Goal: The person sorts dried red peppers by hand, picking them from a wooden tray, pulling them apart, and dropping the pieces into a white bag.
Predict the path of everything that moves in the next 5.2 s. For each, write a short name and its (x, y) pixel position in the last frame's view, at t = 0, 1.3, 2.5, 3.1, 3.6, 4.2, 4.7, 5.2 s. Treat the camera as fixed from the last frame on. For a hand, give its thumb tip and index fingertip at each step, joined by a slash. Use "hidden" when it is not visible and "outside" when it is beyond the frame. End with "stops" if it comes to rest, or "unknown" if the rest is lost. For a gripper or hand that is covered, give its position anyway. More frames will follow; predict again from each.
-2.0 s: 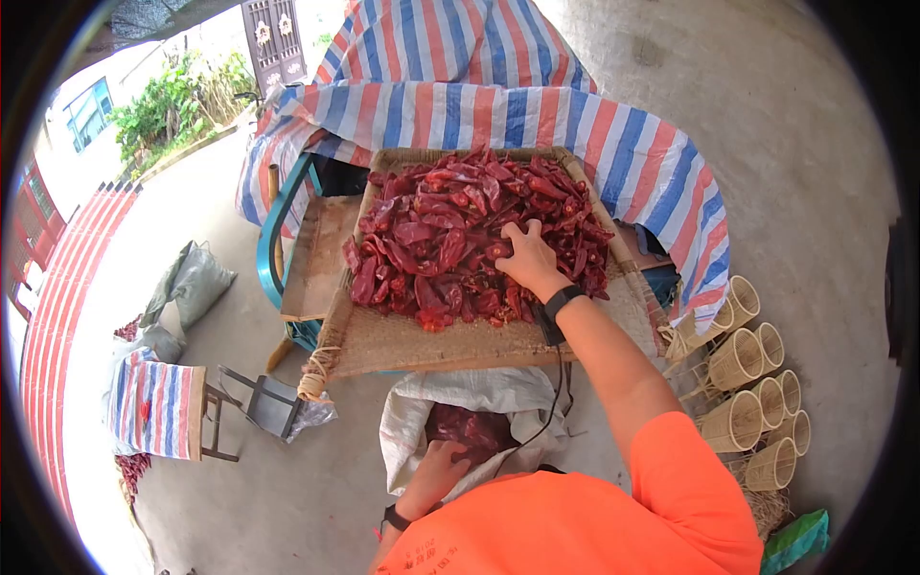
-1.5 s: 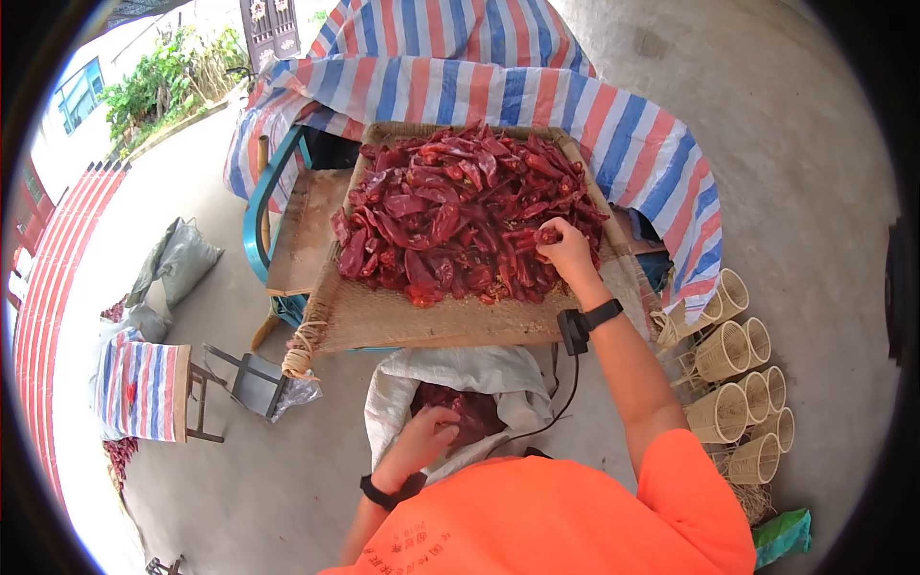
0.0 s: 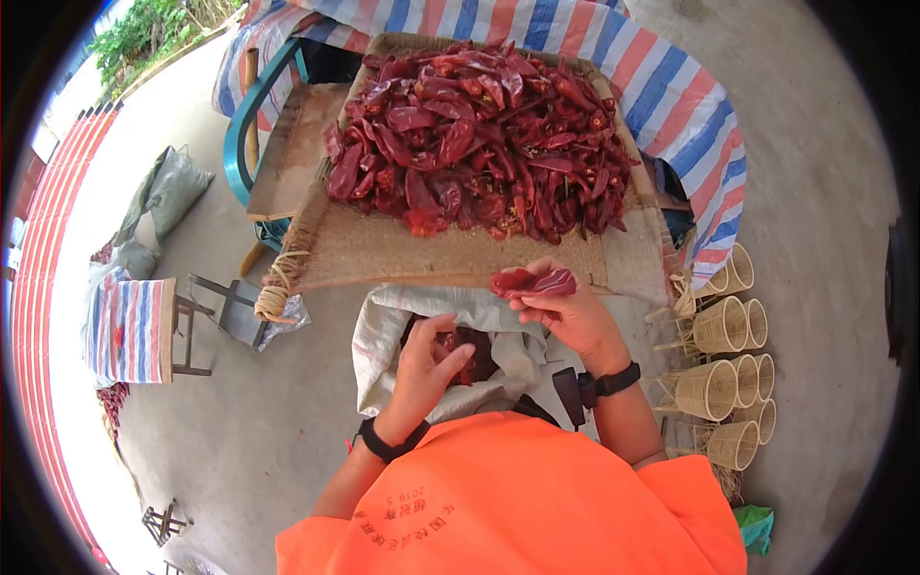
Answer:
dried red pepper: (533, 283) (502, 319) hidden hidden hidden hidden hidden hidden
dried red pepper with bright end: (421, 203) (421, 203) (421, 203) (434, 206) (463, 295) (486, 319) (481, 351) hidden
left hand: (468, 350)/(459, 324) (485, 347)/(478, 310) (435, 375)/(439, 364) (424, 371)/(430, 358) (434, 297)/(443, 283) (427, 338)/(426, 328) (437, 413)/(442, 405) (443, 427)/(452, 412)
right hand: (528, 297)/(527, 274) (497, 324)/(491, 312) (445, 228)/(458, 184) (447, 214)/(454, 200) (471, 310)/(469, 305) (489, 324)/(486, 312) (485, 359)/(480, 348) (516, 414)/(514, 419)

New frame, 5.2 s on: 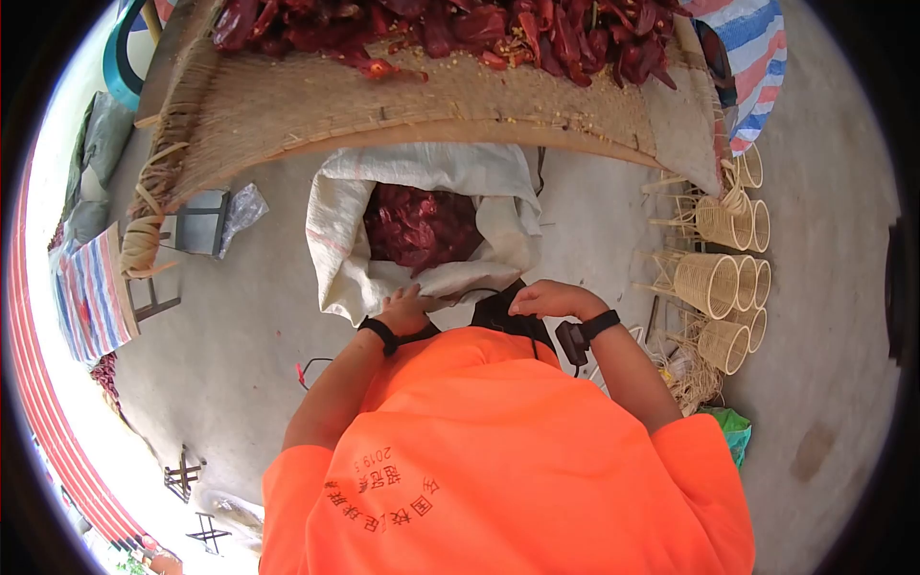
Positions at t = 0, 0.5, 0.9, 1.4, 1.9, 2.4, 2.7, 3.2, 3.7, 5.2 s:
white woven bag: (423, 230) (419, 233) (416, 246) (409, 245) (424, 241) (417, 236) stops
dried red pepper: hidden hidden hidden hidden hidden (610, 37) (453, 228) hidden hidden hidden
left hand: (426, 323)/(435, 302) (421, 304)/(427, 281) (412, 287)/(421, 272) (432, 342)/(443, 337) (471, 348)/(478, 313) (431, 312)/(435, 285) (367, 237)/(368, 203) (350, 0)/outside outside (394, 275)/(393, 253)
right hand: (515, 310)/(513, 313) (445, 325)/(449, 330) (435, 293)/(429, 295) (449, 299)/(444, 305) (583, 101)/(590, 67) (612, 49)/(616, 36) (483, 250)/(474, 201) (462, 283)/(447, 247) (495, 276)/(481, 251) (480, 203)/(483, 148)

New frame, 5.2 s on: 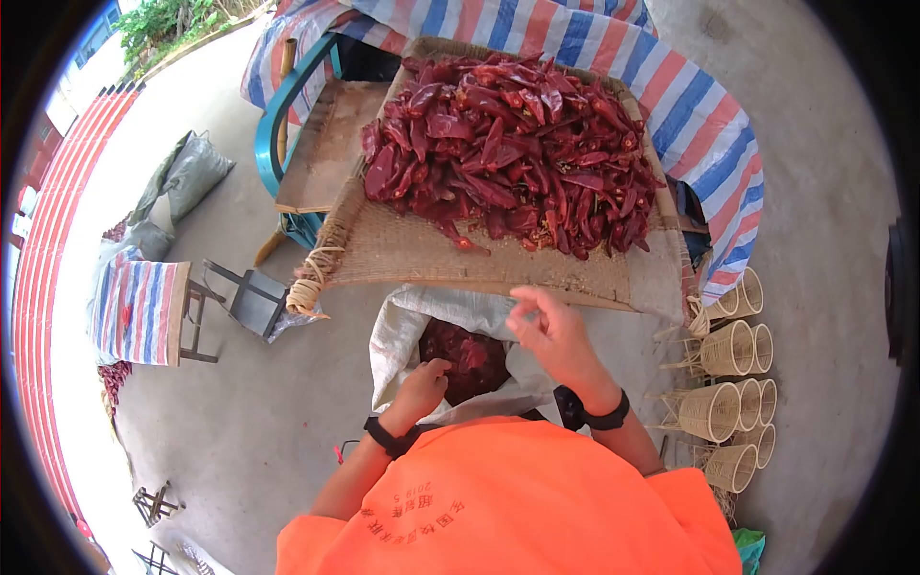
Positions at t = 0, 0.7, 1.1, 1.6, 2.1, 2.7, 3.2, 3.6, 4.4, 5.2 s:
slim dried red pepper: (490, 191) (493, 199) (488, 316) hidden hidden hidden hidden hidden hidden hidden
wide dried red pepper: (379, 172) (379, 172) (379, 172) (381, 172) (490, 307) (458, 353) (480, 358) hidden hidden hidden
dried red pepper: hidden hidden hidden hidden hidden hidden hidden hidden (494, 297) (485, 339)
left hand: (446, 378)/(446, 364) (455, 337)/(454, 314) (416, 236)/(403, 199) (407, 227)/(400, 202) (462, 306)/(461, 317) (448, 352)/(436, 325) (440, 267)/(432, 231) (435, 221)/(423, 195) (483, 350)/(493, 317) (460, 360)/(452, 352)
right hand: (514, 325)/(518, 298) (522, 206)/(522, 199) (517, 318)/(515, 308) (500, 362)/(493, 342) (491, 311)/(484, 276) (491, 353)/(486, 327) (486, 370)/(483, 342) (492, 377)/(484, 354) (501, 310)/(489, 278) (500, 338)/(490, 325)

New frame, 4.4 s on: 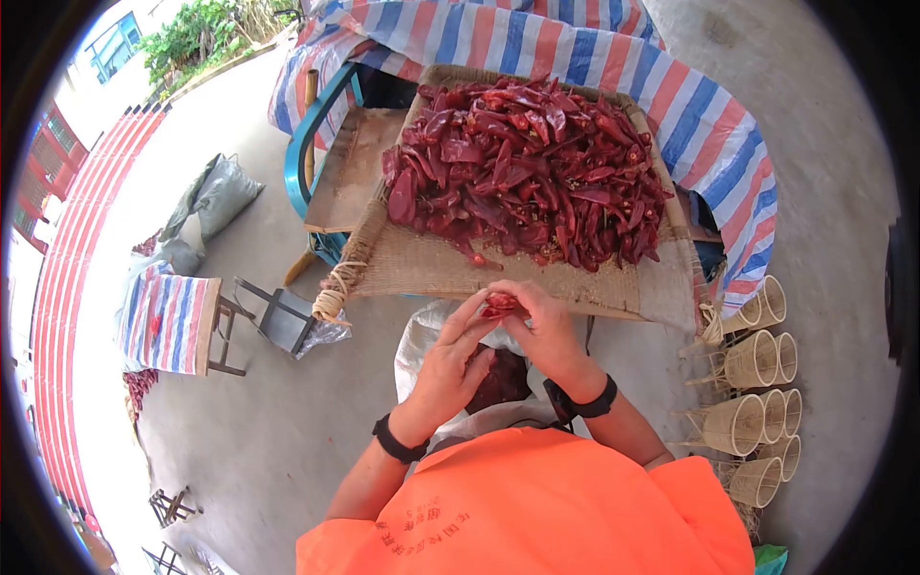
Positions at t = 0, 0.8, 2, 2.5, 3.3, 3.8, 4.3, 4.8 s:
dried red pepper: (500, 305) (493, 344) hidden hidden hidden hidden hidden hidden
pointed dried red pepper: hidden hidden hidden (543, 197) (484, 343) hidden hidden hidden
left hand: (490, 354)/(498, 322) (469, 364)/(462, 356) (482, 419)/(484, 401) (482, 394)/(484, 377) (465, 344)/(479, 344) (480, 397)/(483, 394) (445, 302)/(440, 278) (430, 225)/(409, 213)
right hand: (509, 318)/(496, 287) (507, 344)/(499, 333) (503, 227)/(501, 212) (554, 222)/(556, 217) (533, 328)/(526, 319) (507, 319)/(502, 304) (481, 266)/(478, 253) (476, 266)/(480, 255)

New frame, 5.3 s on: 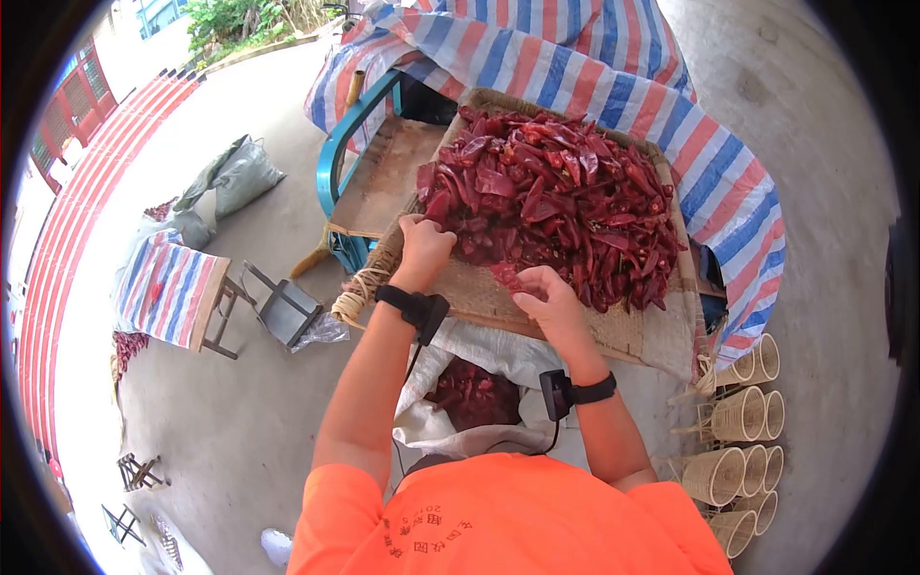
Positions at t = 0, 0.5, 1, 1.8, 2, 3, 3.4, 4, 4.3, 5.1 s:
flat red pepper piece: (507, 276) (537, 299) (531, 324) hidden hidden hidden hidden hidden hidden hidden
small red pepper piece: hidden (489, 279) (492, 371) hidden hidden hidden hidden hidden hidden hidden
few dried red peppers: hidden hidden hidden hidden hidden (615, 287) (564, 323) (547, 343) (564, 357) (514, 404)
torn red pepper piece: hidden hidden hidden hidden hidden hidden hidden (516, 349) (501, 373) hidden
left hand: (450, 238)/(440, 231) (454, 283)/(472, 272) (472, 372)/(485, 361) (477, 407)/(474, 396) (469, 412)/(469, 404) (496, 373)/(505, 364) (564, 328)/(553, 291) (531, 364)/(516, 328) (516, 385)/(504, 357) (462, 462)/(462, 447)
right hand: (517, 295)/(520, 280) (555, 320)/(551, 304) (549, 348)/(545, 327) (544, 348)/(544, 328) (583, 261)/(593, 242) (624, 278)/(615, 279) (574, 319)/(561, 312) (554, 345)/(545, 334) (555, 365)/(550, 354) (542, 398)/(532, 388)

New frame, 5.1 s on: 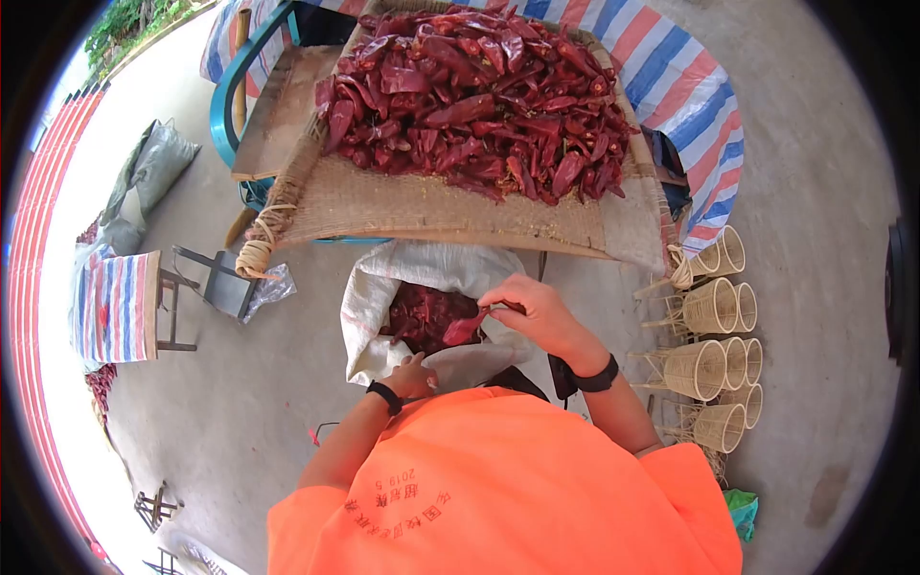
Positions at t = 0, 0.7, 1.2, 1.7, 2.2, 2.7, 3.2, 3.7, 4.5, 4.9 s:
handful of dried red peppers: hidden hidden hidden (625, 151) (653, 150) (531, 212) (560, 177) (537, 204) (537, 260) (491, 289)
long dried red pepper: hidden hidden hidden hidden hidden (463, 190) (405, 174) hidden hidden hidden
left hand: (433, 397)/(429, 380) (451, 397)/(455, 393) (451, 394)/(442, 391) (427, 377)/(427, 364) (471, 314)/(477, 300) (440, 186)/(458, 178) (409, 175)/(394, 159) (461, 298)/(453, 269) (442, 328)/(443, 303) (478, 319)/(487, 297)
right hand: (501, 314)/(486, 304) (527, 262)/(522, 235) (560, 160)/(582, 119) (629, 143)/(632, 135) (659, 141)/(646, 124) (541, 200)/(514, 192) (557, 164)/(533, 153) (553, 193)/(517, 179) (543, 239)/(532, 238) (492, 279)/(491, 269)

